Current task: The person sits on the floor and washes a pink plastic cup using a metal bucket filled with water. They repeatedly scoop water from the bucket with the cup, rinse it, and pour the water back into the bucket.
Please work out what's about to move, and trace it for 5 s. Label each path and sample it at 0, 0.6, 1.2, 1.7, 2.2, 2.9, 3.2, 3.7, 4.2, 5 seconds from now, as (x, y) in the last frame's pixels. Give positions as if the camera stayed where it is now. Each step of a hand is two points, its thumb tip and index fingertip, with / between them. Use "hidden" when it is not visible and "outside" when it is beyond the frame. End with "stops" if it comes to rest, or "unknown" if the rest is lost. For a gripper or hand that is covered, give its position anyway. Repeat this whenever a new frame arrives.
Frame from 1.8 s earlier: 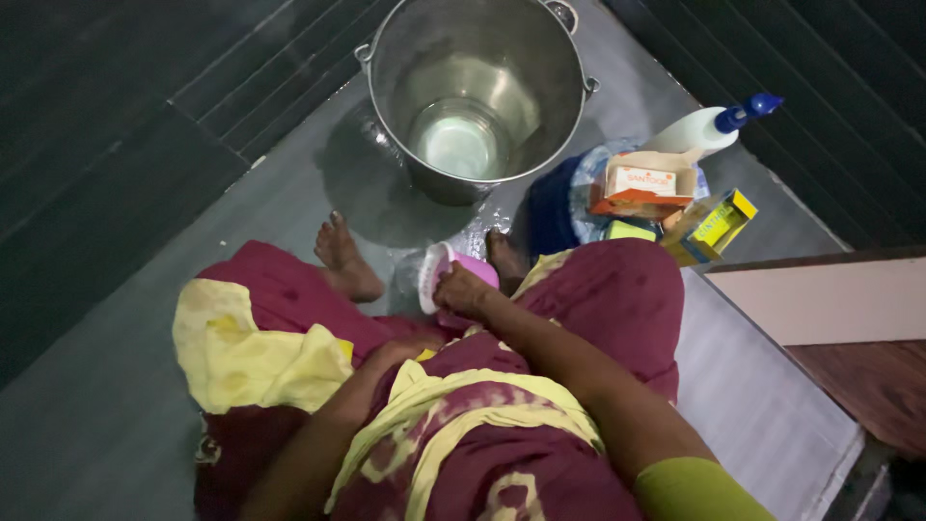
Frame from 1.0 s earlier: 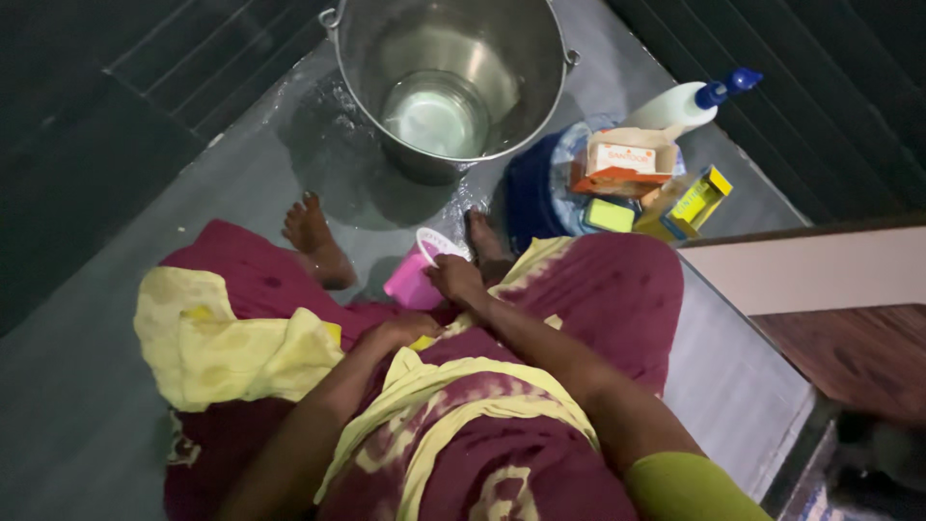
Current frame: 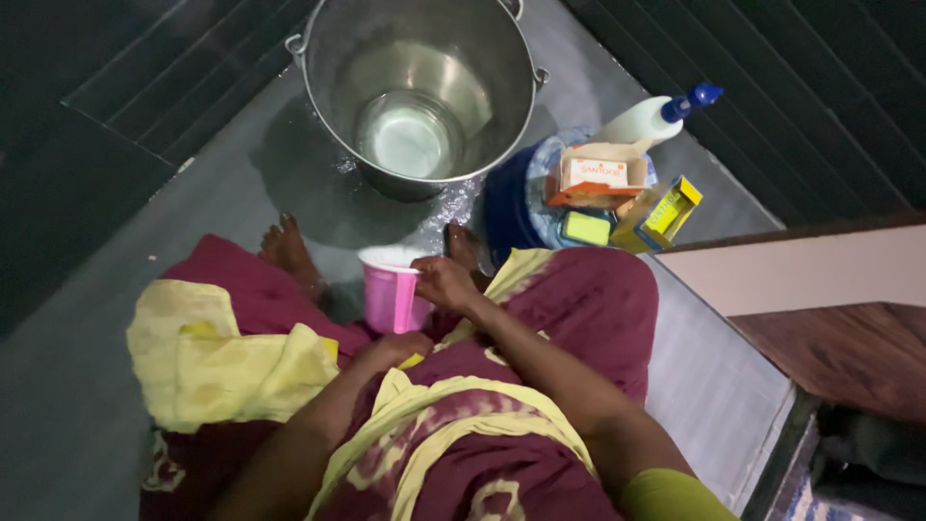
pink plastic cup with white rim: (395, 288) (483, 85) (440, 142) (441, 141) (413, 132) (455, 80) (380, 112) (334, 190) (299, 194) (358, 215)
left hand: (436, 357)/(437, 353) (429, 311)/(421, 283) (448, 213)/(437, 170) (435, 198)/(436, 145) (441, 214)/(450, 164) (397, 166)/(375, 139) (346, 183)/(314, 158) (322, 223)/(312, 203) (288, 224)/(255, 190) (332, 216)/(320, 201)
right hand: (413, 288)/(412, 269) (489, 114)/(488, 99) (450, 149)/(453, 147) (439, 167)/(437, 155) (437, 155)/(435, 157) (490, 130)/(479, 120) (415, 164)/(407, 156) (368, 234)/(358, 222) (455, 289)/(455, 274) (455, 316)/(455, 307)

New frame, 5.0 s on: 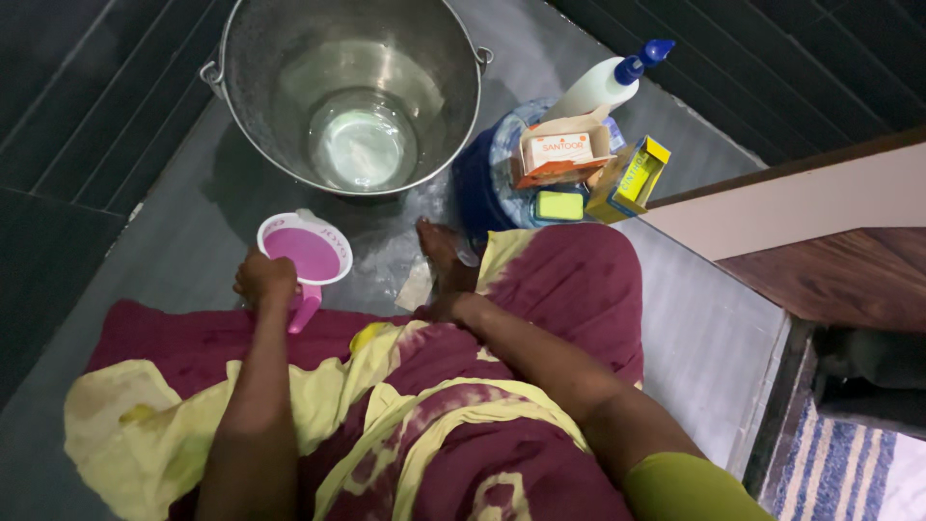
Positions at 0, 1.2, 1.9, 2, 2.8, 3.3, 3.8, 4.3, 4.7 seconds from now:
pink plastic cup with white rim: (304, 256) (68, 217) (352, 248) (363, 252) (339, 255) (321, 149) (368, 183) (370, 101) (400, 176)
left hand: (276, 265)/(262, 251) (34, 252)/(8, 236) (335, 268)/(322, 249) (344, 269)/(336, 253) (301, 271)/(293, 255) (261, 222)/(241, 205) (311, 221)/(308, 222) (291, 209)/(265, 188) (298, 206)/(285, 199)
right hand: (429, 331)/(429, 321) (418, 322)/(422, 312) (406, 282)/(422, 253) (413, 272)/(425, 240) (368, 294)/(362, 289) (351, 205)/(361, 195) (383, 195)/(383, 183) (368, 128)/(385, 115) (366, 166)/(375, 136)

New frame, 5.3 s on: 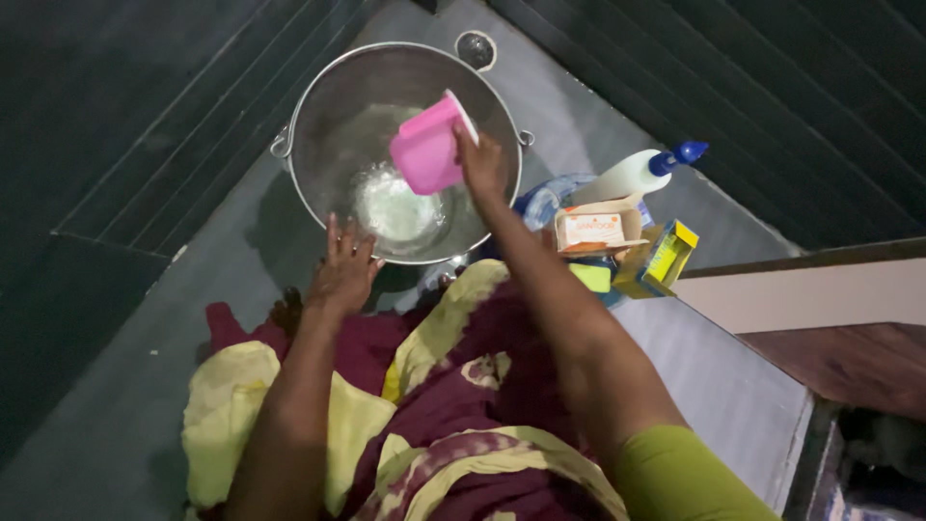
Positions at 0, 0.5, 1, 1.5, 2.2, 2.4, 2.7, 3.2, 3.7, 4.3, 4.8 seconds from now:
pink plastic cup with white rim: (433, 146) (418, 163) (433, 196) (425, 207) (405, 244) (400, 244) (398, 246) (420, 239) (391, 234) (402, 227) (399, 225)
steel bucket: (404, 155) (404, 155) (398, 167) (393, 191) (382, 202) (378, 209) (380, 210) (385, 190) (390, 188) (379, 210) (379, 210)
left hand: (382, 262)/(372, 239) (383, 261)/(371, 239) (368, 268)/(364, 259) (354, 291)/(351, 289) (281, 248)/(245, 229) (279, 242)/(245, 226) (274, 258)/(259, 228) (310, 255)/(258, 240) (315, 252)/(259, 238) (331, 219)/(311, 192) (367, 233)/(372, 220)
right hand: (454, 128)/(458, 155) (470, 142)/(460, 161) (448, 223)/(446, 214) (431, 240)/(430, 232) (412, 263)/(417, 257) (409, 261)/(414, 256) (409, 257)/(407, 250) (411, 270)/(407, 259) (390, 258)/(391, 259) (421, 267)/(419, 258) (421, 271)/(414, 259)

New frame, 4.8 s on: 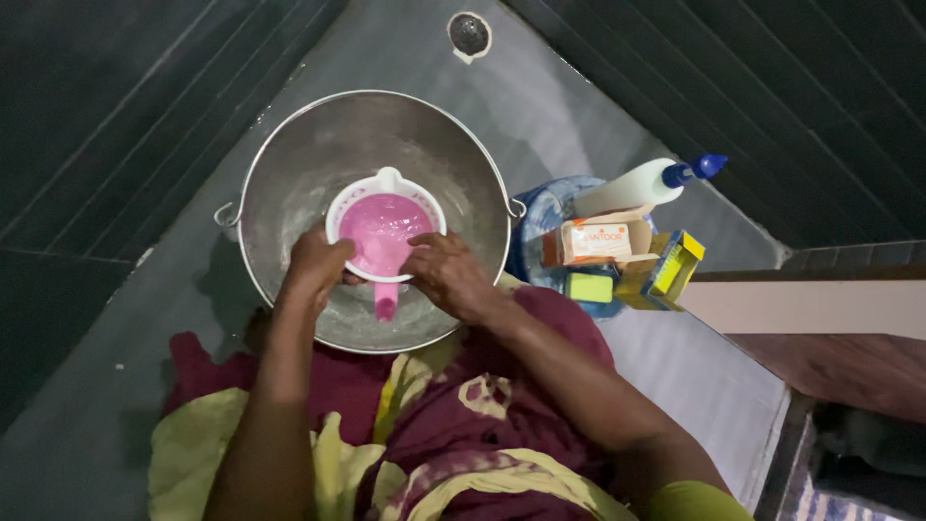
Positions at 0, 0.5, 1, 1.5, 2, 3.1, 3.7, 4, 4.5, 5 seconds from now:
pink plastic cup with white rim: (385, 233) (371, 202) (365, 207) (383, 216) (364, 215) (368, 221) (361, 226) (360, 224) (253, 239) (236, 255)
steel bucket: (375, 221) (375, 221) (375, 221) (375, 221) (375, 221) (375, 221) (375, 221) (375, 221) (358, 208) (391, 212)
left hand: (351, 243)/(357, 226) (364, 216)/(341, 166) (328, 213)/(324, 163) (354, 223)/(344, 178) (355, 226)/(345, 181) (338, 233)/(327, 190) (344, 236)/(343, 186) (331, 236)/(320, 186) (221, 269)/(179, 223) (205, 292)/(153, 246)
right hand: (408, 283)/(401, 270) (422, 227)/(421, 222) (471, 266)/(473, 264) (486, 270)/(492, 260) (427, 284)/(422, 294) (481, 288)/(484, 281) (399, 276)/(390, 287) (399, 260)/(393, 262) (345, 320)/(349, 305) (374, 327)/(378, 309)

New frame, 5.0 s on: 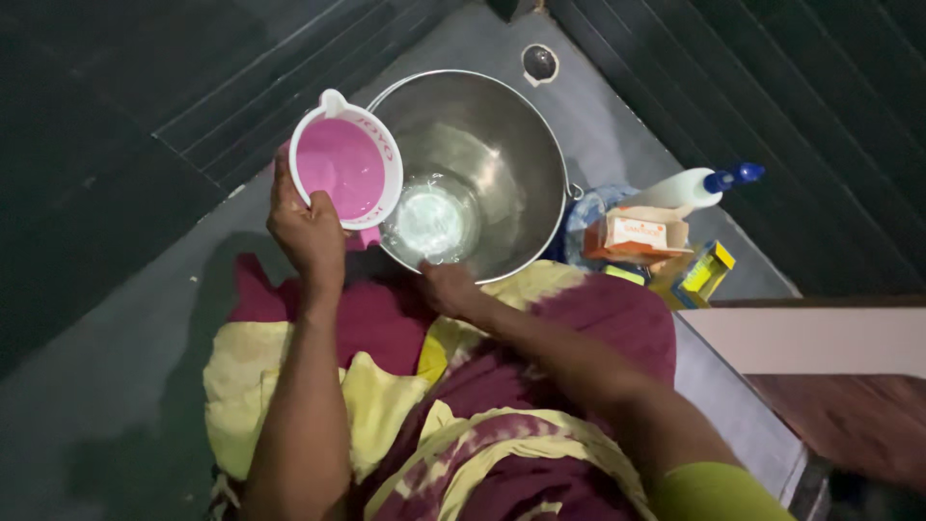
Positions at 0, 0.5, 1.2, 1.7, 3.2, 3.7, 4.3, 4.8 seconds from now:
pink plastic cup with white rim: (344, 168) (316, 152) (268, 147) (289, 148) (396, 156) (467, 203) (422, 225) (502, 194)
steel bucket: (460, 177) (457, 187) (457, 187) (457, 187) (440, 189) (442, 186) (449, 198) (439, 187)
left hand: (311, 195)/(284, 143) (319, 185)/(293, 133) (247, 183)/(210, 140) (265, 183)/(225, 138) (362, 168)/(351, 119) (429, 201)/(437, 185) (368, 234)/(364, 230) (358, 225)/(337, 194)
right hand: (422, 284)/(427, 270) (395, 209)/(383, 215) (353, 247)/(335, 231) (355, 230)/(355, 215) (516, 225)/(520, 197) (491, 247)/(488, 237) (431, 240)/(434, 225) (501, 203)/(513, 194)

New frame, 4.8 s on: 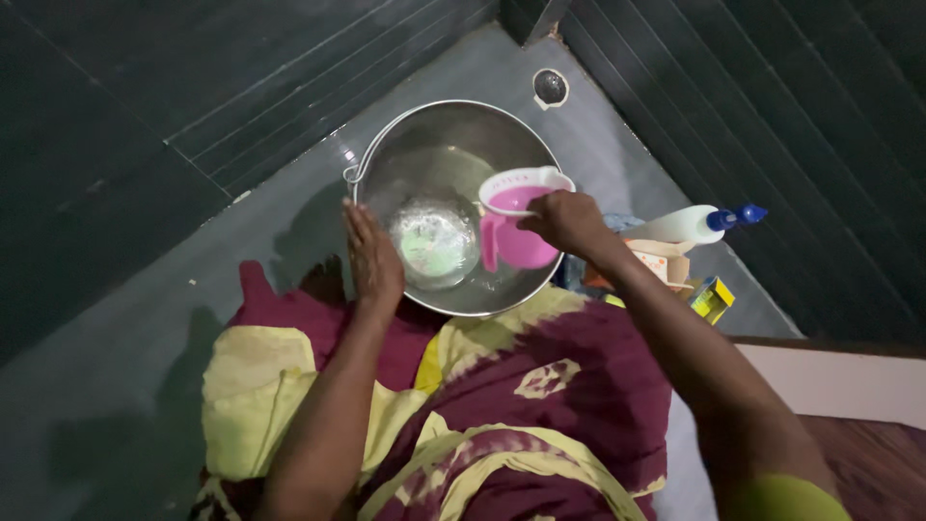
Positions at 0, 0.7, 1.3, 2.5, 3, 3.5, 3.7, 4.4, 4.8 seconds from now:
pink plastic cup with white rim: (521, 219) (473, 187) (508, 245) (521, 223) (513, 234) (597, 215) (594, 234) (559, 234) (537, 248)
steel bucket: (459, 207) (455, 207) (453, 193) (453, 180) (453, 180) (453, 180) (453, 180) (433, 186) (422, 173)
left hand: (377, 239)/(359, 208) (371, 253)/(346, 239) (378, 249)/(340, 220) (404, 264)/(376, 227) (401, 267)/(366, 229) (444, 324)/(425, 288) (447, 323)/(432, 291) (374, 256)/(379, 265) (348, 231)/(331, 234)
right hand: (519, 227)/(530, 219) (464, 188)/(483, 190) (504, 248)/(518, 243) (517, 253)/(528, 244) (509, 260)/(519, 251) (588, 235)/(603, 226) (593, 248)/(607, 235) (554, 255)/(564, 238) (540, 238)/(548, 226)

